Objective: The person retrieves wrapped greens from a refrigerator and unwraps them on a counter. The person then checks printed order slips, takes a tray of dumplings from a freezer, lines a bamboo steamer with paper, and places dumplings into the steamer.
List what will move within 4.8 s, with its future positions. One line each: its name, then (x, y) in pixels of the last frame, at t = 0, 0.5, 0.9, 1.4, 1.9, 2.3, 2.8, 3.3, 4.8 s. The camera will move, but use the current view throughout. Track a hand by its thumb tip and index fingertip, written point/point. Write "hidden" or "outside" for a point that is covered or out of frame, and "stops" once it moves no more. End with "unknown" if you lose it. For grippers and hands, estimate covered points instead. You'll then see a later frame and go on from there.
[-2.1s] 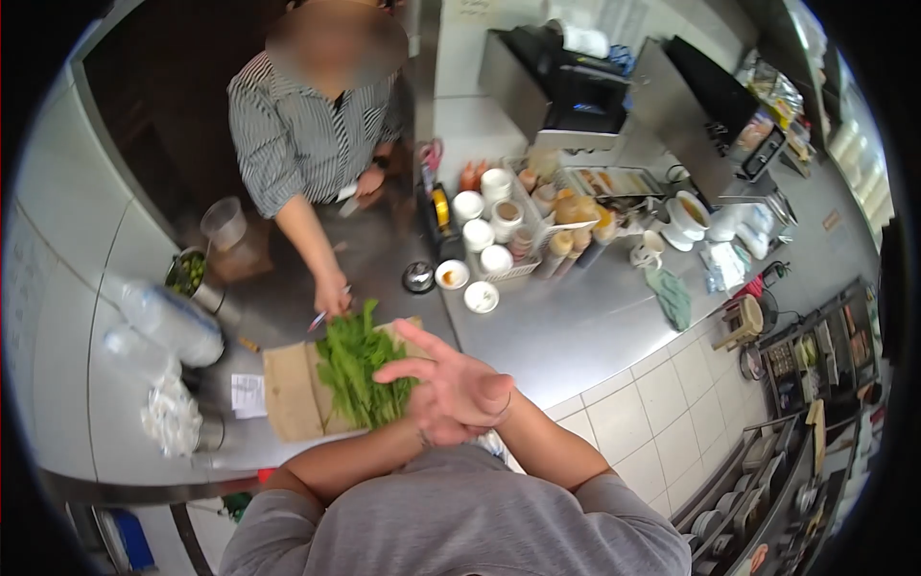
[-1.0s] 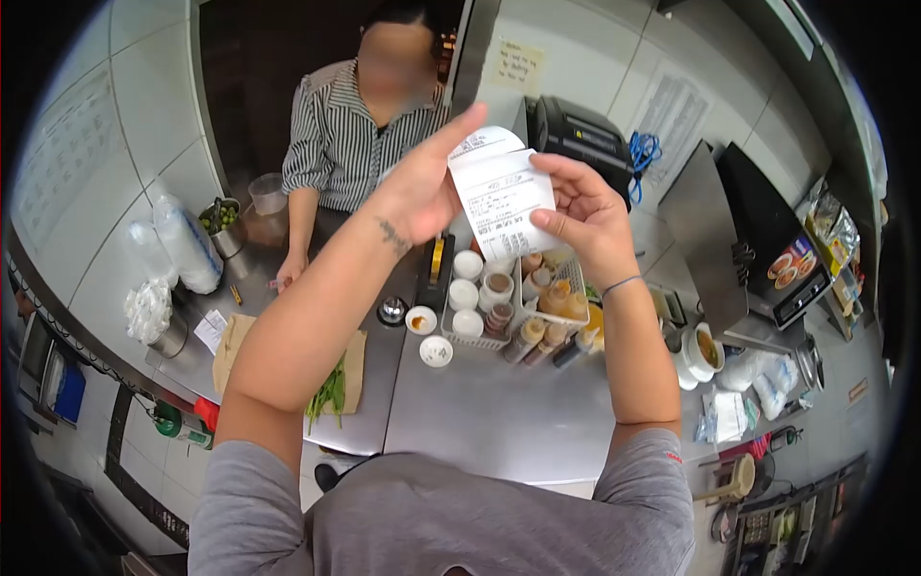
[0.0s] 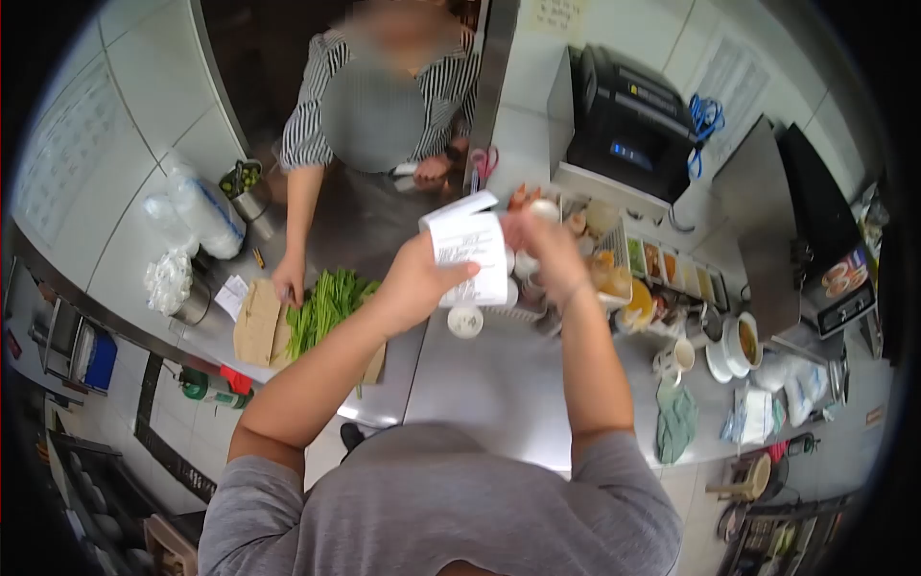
printed order slip: (503, 303) (499, 235) (499, 235) hidden hidden hidden hidden hidden hidden
printed order slip: (463, 207) (350, 131) (331, 210) (283, 295) (233, 402) (209, 474) outside outside hidden
printed order slip: hidden (420, 167) (375, 272) (342, 344) (423, 258) (262, 480) (202, 575) outside hidden
left hand: (478, 271)/(477, 235) (398, 156)/(421, 150) (359, 276)/(384, 249) (348, 374)/(355, 344) (391, 418)/(395, 393) (192, 478)/(222, 460) outside/(181, 568) outside unknown

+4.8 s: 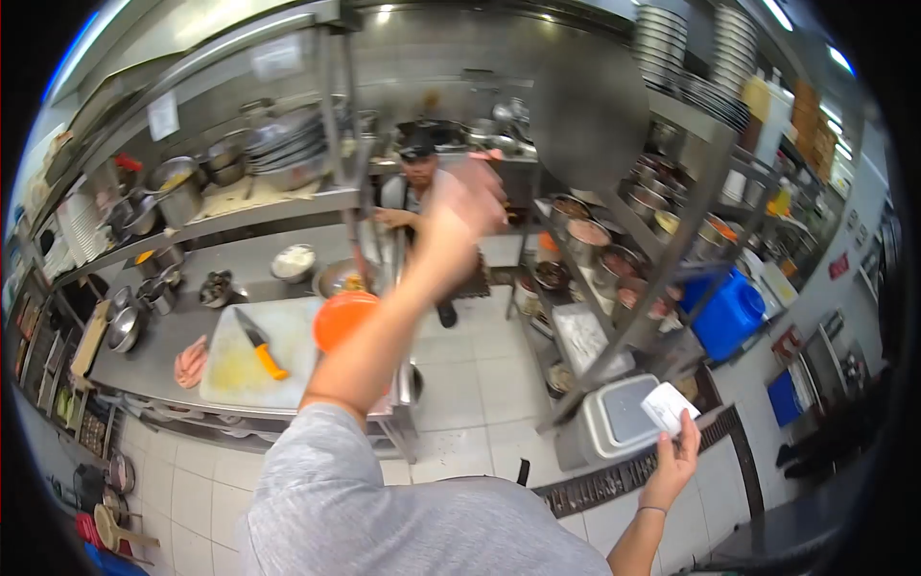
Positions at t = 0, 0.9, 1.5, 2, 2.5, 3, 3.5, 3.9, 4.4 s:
printed order slip: (669, 409) (804, 373) (823, 303) (800, 280) (810, 225) (794, 233) (792, 235) (791, 235) (798, 218)
left hand: (490, 205)/(483, 185) (803, 369)/(805, 363) (820, 299)/(821, 297) (799, 277)/(797, 275) (809, 226)/(808, 220) (796, 235)/(793, 229) (794, 235)/(791, 230) (793, 235)/(790, 231) (797, 217)/(797, 209)
right hand: (664, 438)/(684, 411) (761, 493)/(764, 486) (737, 526)/(734, 531) (807, 324)/(804, 324) (814, 194)/(811, 193) (812, 184)/(810, 182) (806, 187)/(805, 186) (805, 179)/(800, 178) (809, 181)/(808, 180)

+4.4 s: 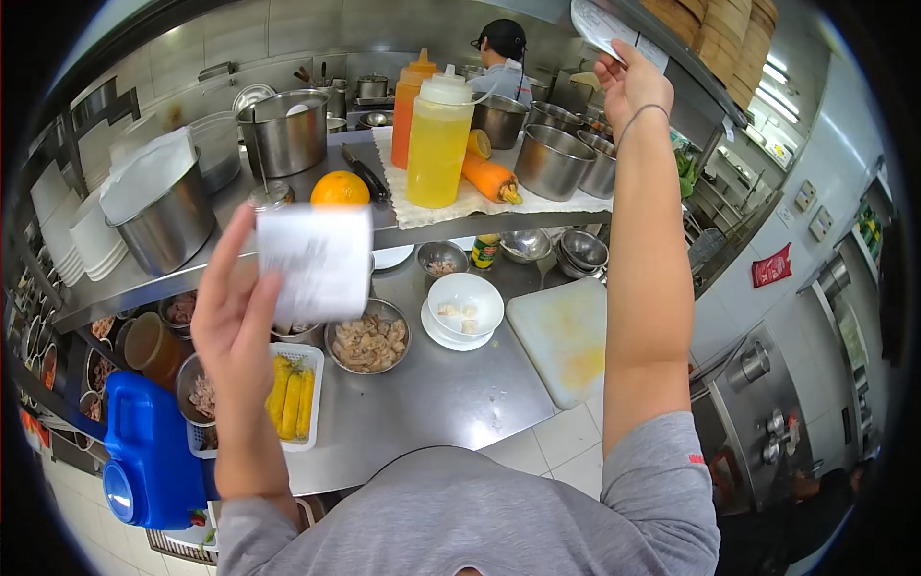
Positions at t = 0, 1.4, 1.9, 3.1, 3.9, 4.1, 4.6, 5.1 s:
left hand: (266, 272)/(266, 226) outside unknown
right hand: (618, 46)/(615, 47) outside unknown

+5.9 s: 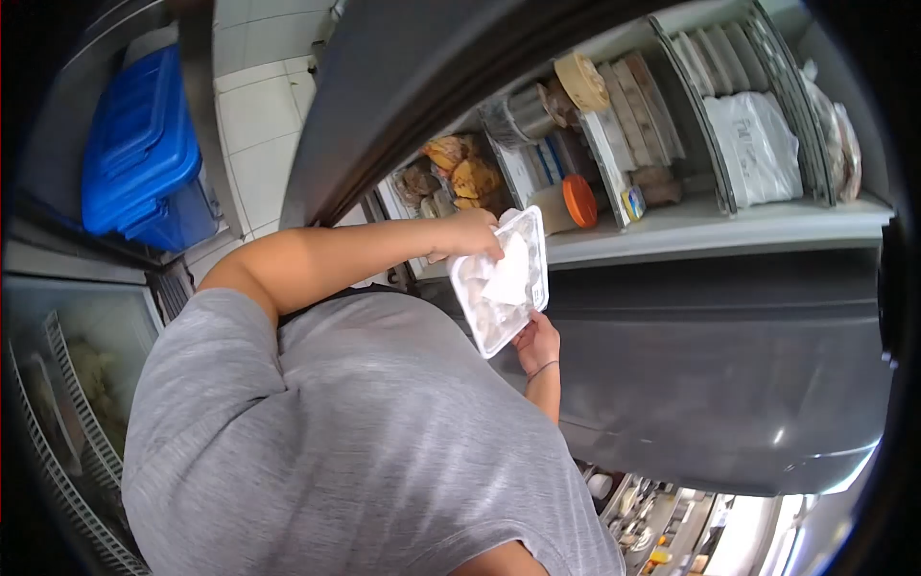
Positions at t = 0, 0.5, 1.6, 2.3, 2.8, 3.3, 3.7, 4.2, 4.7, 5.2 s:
grey freezer door: (410, 86) (410, 86) (410, 86) (410, 86) (410, 86) (410, 86) (410, 86) (410, 86) (584, 275) hidden
white plastic tray of dumplings: (501, 281) (477, 237) (456, 186) (462, 200) (445, 197) (442, 231) (436, 234) (515, 334) (534, 531) (549, 530)
white plastic tray of dumplings: hidden hidden hidden hidden (606, 195) (656, 165) (658, 171) (663, 188) hidden hidden
left hand: (499, 254)/(501, 239) (456, 219)/(461, 210) (419, 180)/(410, 174) (421, 190)/(418, 180) (400, 184)/(403, 176) (395, 212)/(403, 199) (394, 220)/(400, 208) (473, 321)/(476, 304) (535, 521)/(532, 512) (580, 504)/(567, 501)
right hand: (534, 309)/(522, 304) (547, 253)/(547, 243) (565, 165)/(566, 165) (607, 165)/(608, 165) (584, 244)/(589, 240) (633, 188)/(657, 204) (602, 186)/(634, 191) (550, 342)/(569, 336) (518, 559)/(509, 543) (531, 550)/(527, 540)

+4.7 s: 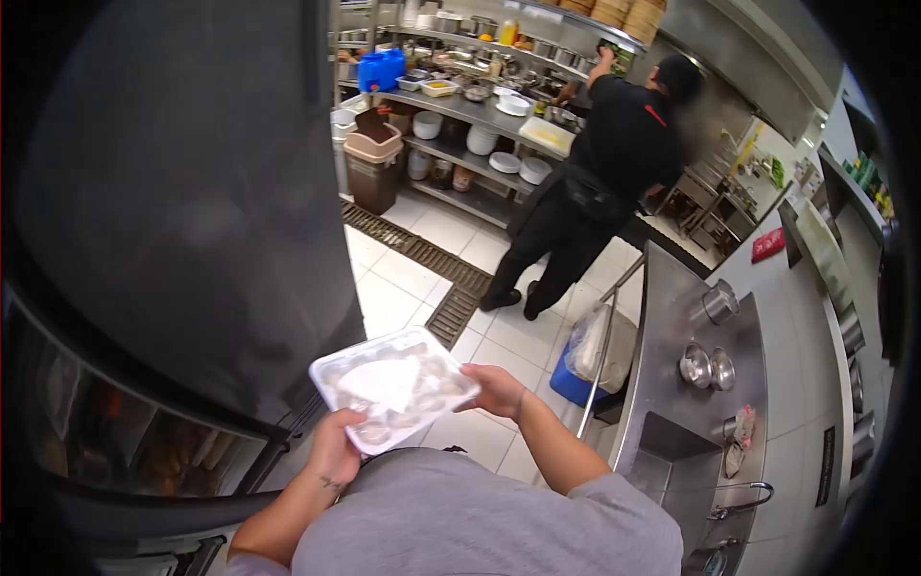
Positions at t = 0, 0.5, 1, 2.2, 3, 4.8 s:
white plastic tray of dumplings: (394, 386) (446, 271) (449, 197) (486, 104) (488, 95) (488, 95)
left hand: (361, 418)/(367, 394) (380, 264)/(388, 272) (330, 332)/(320, 337) (396, 158)/(390, 161) (520, 102)/(520, 103) unknown
right hand: (461, 365)/(444, 373) (482, 279)/(472, 282) (467, 205)/(463, 208) (498, 110)/(508, 116) (595, 17)/(598, 14) unknown

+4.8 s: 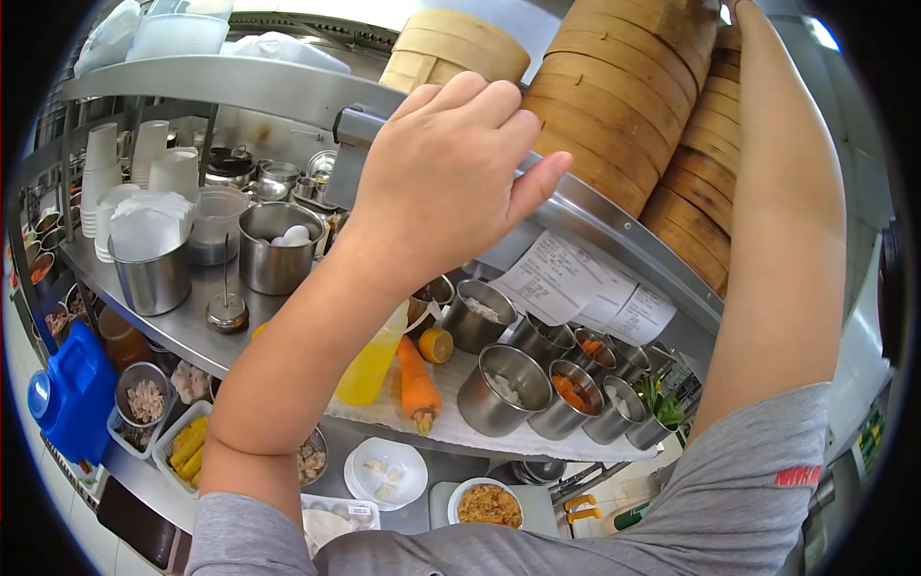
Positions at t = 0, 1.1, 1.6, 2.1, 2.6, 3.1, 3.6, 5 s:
white plastic tray of dumplings: (337, 523) (337, 523) (337, 523) (337, 523) (337, 523) (337, 523) (337, 523) (260, 516)
round bamboo steamer basket: hidden hidden hidden (429, 570) (435, 569) (414, 562) (395, 553) (395, 553)

